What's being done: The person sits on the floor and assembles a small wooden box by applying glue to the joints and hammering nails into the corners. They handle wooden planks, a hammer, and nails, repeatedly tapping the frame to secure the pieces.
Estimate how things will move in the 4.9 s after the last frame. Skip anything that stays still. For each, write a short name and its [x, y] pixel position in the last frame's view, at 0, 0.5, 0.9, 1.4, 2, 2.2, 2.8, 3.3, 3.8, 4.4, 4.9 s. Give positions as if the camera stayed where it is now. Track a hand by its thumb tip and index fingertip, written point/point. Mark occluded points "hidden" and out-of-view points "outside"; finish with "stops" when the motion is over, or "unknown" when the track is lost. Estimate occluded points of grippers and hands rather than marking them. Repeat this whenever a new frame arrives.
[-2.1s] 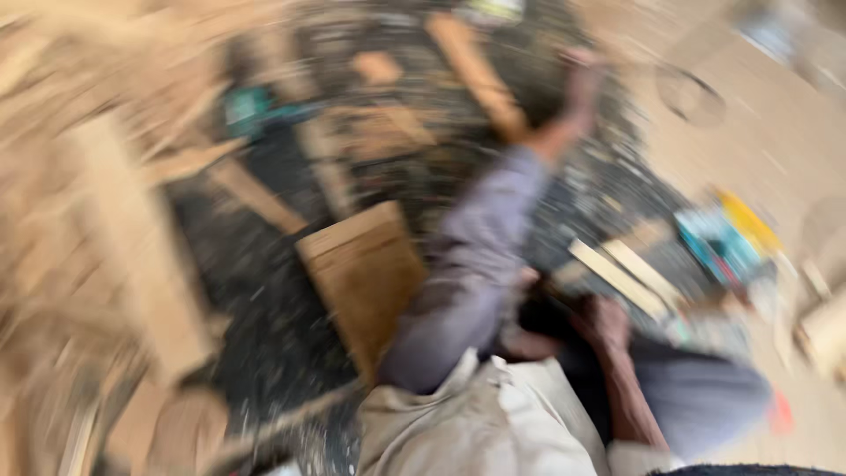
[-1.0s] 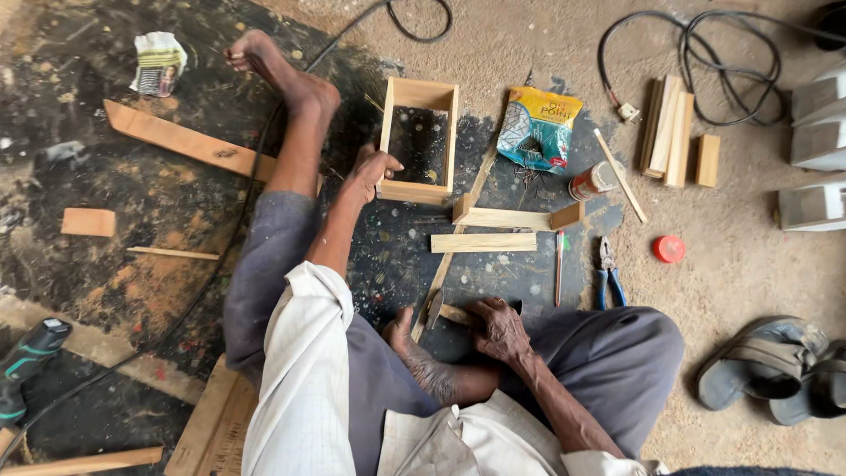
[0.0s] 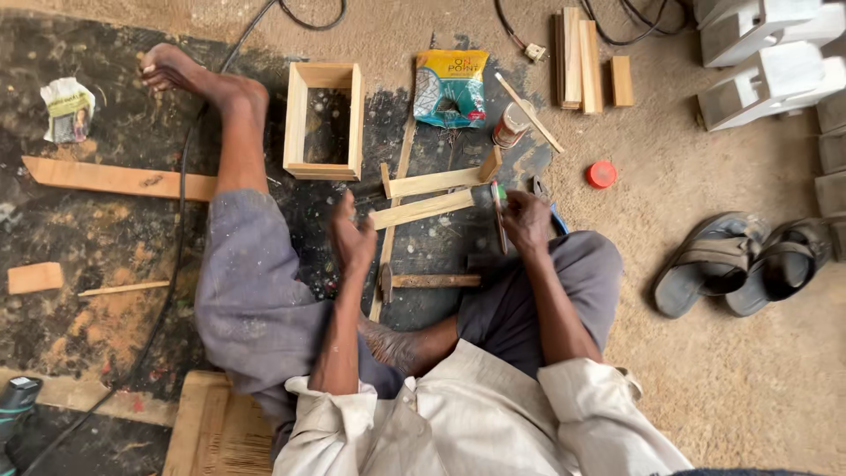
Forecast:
thin wooden glue stick: [529, 112] [529, 112] [529, 112] [543, 104] [555, 123] [544, 119] [544, 116] [574, 107] [548, 153] [443, 183] [446, 181]
flat pale wooden plank: [422, 209] [427, 209] [441, 208] [436, 208] [444, 211] stops
left hand: [369, 212]/[346, 183] [395, 227]/[379, 201] [412, 223]/[389, 196] [409, 218]/[371, 182] [407, 203]/[386, 174] [406, 199]/[389, 174] [400, 197]/[391, 176] [401, 198]/[394, 177] [403, 192]/[396, 175] [404, 185]/[400, 169] [406, 184]/[401, 168]
right hand: [508, 207]/[510, 199] [504, 201]/[499, 177] [562, 156]/[591, 120] [577, 133]/[574, 127] [578, 125]/[579, 128] [558, 119]/[560, 122] [548, 121]/[550, 121] [613, 108]/[609, 112] [610, 173]/[608, 179] [494, 193]/[491, 189] [497, 193]/[491, 187]

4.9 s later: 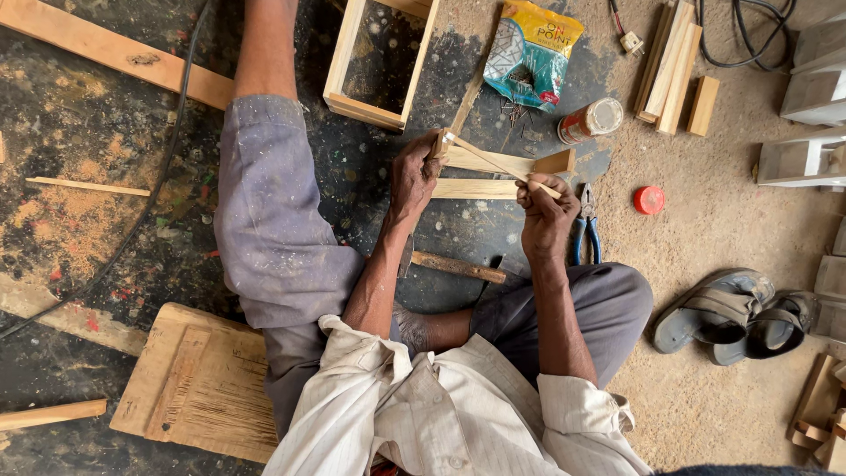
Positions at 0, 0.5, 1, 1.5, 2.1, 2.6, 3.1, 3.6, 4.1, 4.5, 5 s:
thin wooden glue stick: [504, 167] [598, 159] [658, 142] [641, 132] [622, 128] [649, 132] [659, 149] [659, 152] [652, 163] [634, 159] [640, 163]
left hand: [445, 149]/[444, 129] [439, 154]/[437, 135] [429, 157]/[429, 135] stops
right hand: [538, 187]/[535, 179] [633, 196]/[638, 213] [677, 150]/[682, 155] [652, 126]/[654, 132] [619, 119]/[624, 122] [673, 125]/[666, 129] [691, 150]/[681, 157] [684, 150]/[681, 155] [683, 183]/[677, 176] [684, 181]/[670, 179] [677, 186]/[665, 181]

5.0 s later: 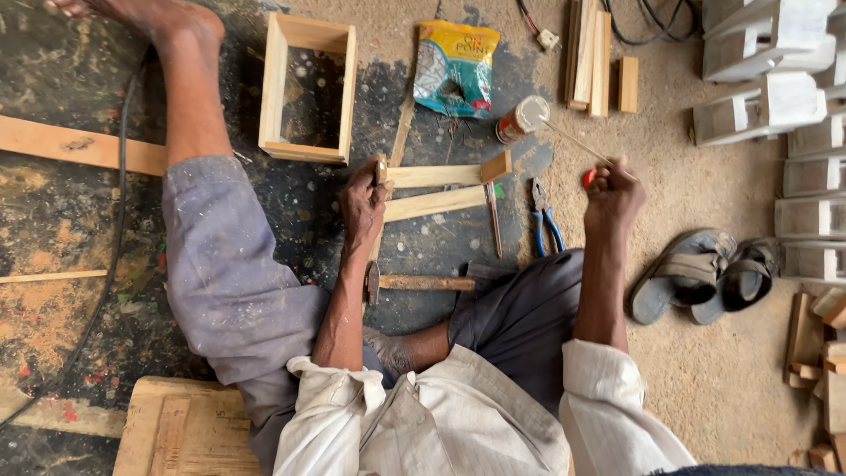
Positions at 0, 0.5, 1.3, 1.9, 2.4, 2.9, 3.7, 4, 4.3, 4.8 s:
thin wooden glue stick: [586, 147] [588, 133] [452, 178] [453, 169] [455, 178] [454, 179] [452, 175] [447, 161] [451, 167] [508, 177]
right hand: [624, 163]/[612, 159] [630, 157]/[616, 161] [486, 185]/[485, 183] [488, 177]/[486, 176] [492, 180]/[489, 179] [493, 179]/[490, 178] [488, 175]/[485, 174] [484, 162]/[479, 163] [486, 167]/[482, 169] [547, 188]/[542, 186]

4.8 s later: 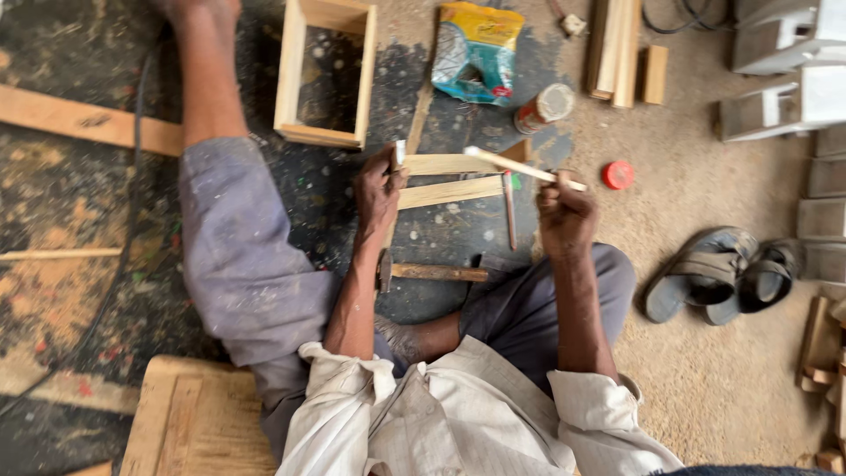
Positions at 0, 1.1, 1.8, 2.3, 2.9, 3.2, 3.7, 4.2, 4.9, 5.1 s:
thin wooden glue stick: [525, 168] [574, 172] [572, 180] [575, 188] [572, 176] [567, 182] [567, 182] [563, 192] [444, 167] [443, 172]
right hand: [565, 181]/[560, 178] [606, 186]/[606, 185] [606, 193]/[604, 192] [608, 200]/[605, 198] [595, 205]/[600, 197] [591, 211]/[596, 202] [590, 210]/[594, 203] [589, 220]/[592, 212] [478, 185]/[476, 178] [476, 193]/[475, 186]

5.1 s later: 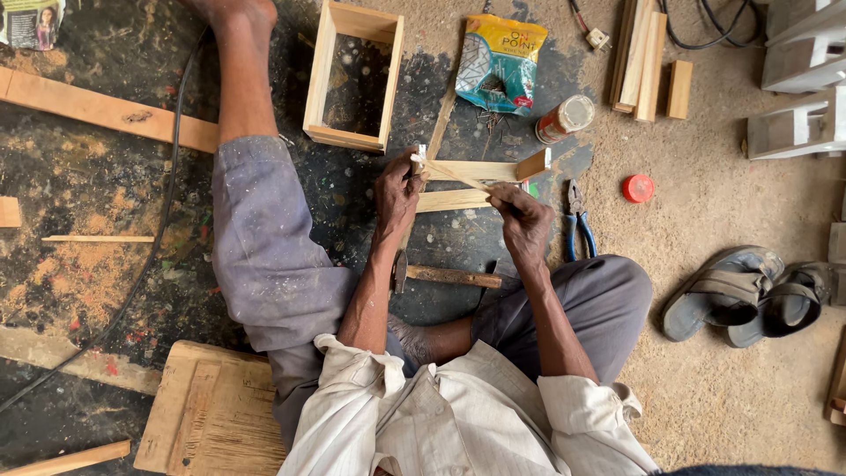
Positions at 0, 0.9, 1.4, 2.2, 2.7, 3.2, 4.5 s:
thin wooden glue stick: [461, 178] [525, 155] [575, 105] stops
flat pale wooden plank: [457, 200] [457, 200] [457, 200] [457, 200] [457, 200] [457, 200] [475, 168]
left hand: [421, 171]/[418, 149] [420, 173]/[416, 152] [414, 173]/[410, 153] [424, 162]/[415, 131] [412, 155]/[417, 140] [414, 171]/[421, 154] [392, 178]/[414, 149]
right hand: [493, 200]/[492, 194] [563, 196]/[551, 190] [584, 139]/[596, 123] [557, 192]/[584, 171] [524, 205]/[536, 192] [542, 225]/[550, 199] [546, 183]/[546, 167]

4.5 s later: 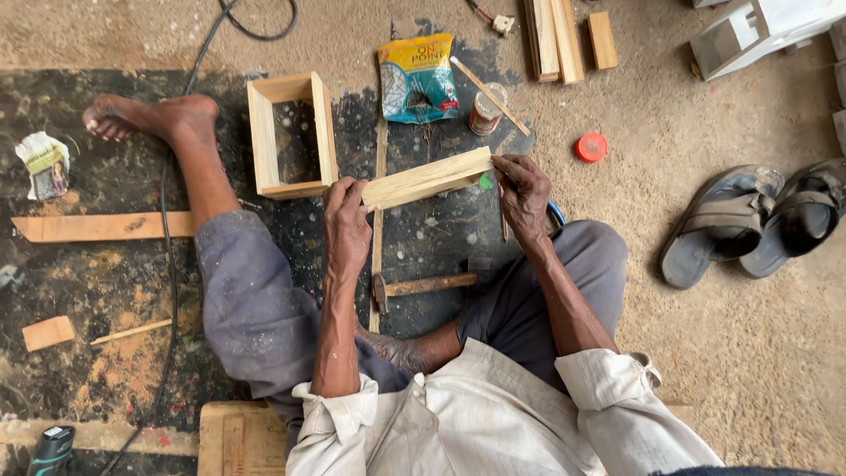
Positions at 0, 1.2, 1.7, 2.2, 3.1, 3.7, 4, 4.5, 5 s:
flat pale wooden plank: [427, 178] [402, 180] [378, 181] [387, 182] [391, 181] [392, 181] [392, 181] [393, 180] [403, 180]
U-shaped wooden frame piece: [434, 192] [383, 204] hidden hidden [366, 203] [364, 204] [365, 205] [366, 203] [379, 204]
left hand: [355, 211]/[365, 179] [475, 182]/[466, 137] [448, 177]/[447, 149] [444, 179]/[446, 150] [451, 184]/[448, 152] [449, 186]/[446, 154] [450, 185]/[449, 154] [450, 185]/[449, 152] [467, 182]/[466, 145]
right hand: [501, 170]/[495, 156] [469, 179]/[467, 149] [444, 191]/[445, 151] [454, 189]/[455, 149] [458, 182]/[452, 154] [458, 180]/[453, 155] [459, 185]/[452, 157] [452, 193]/[456, 160] [470, 187]/[471, 154]

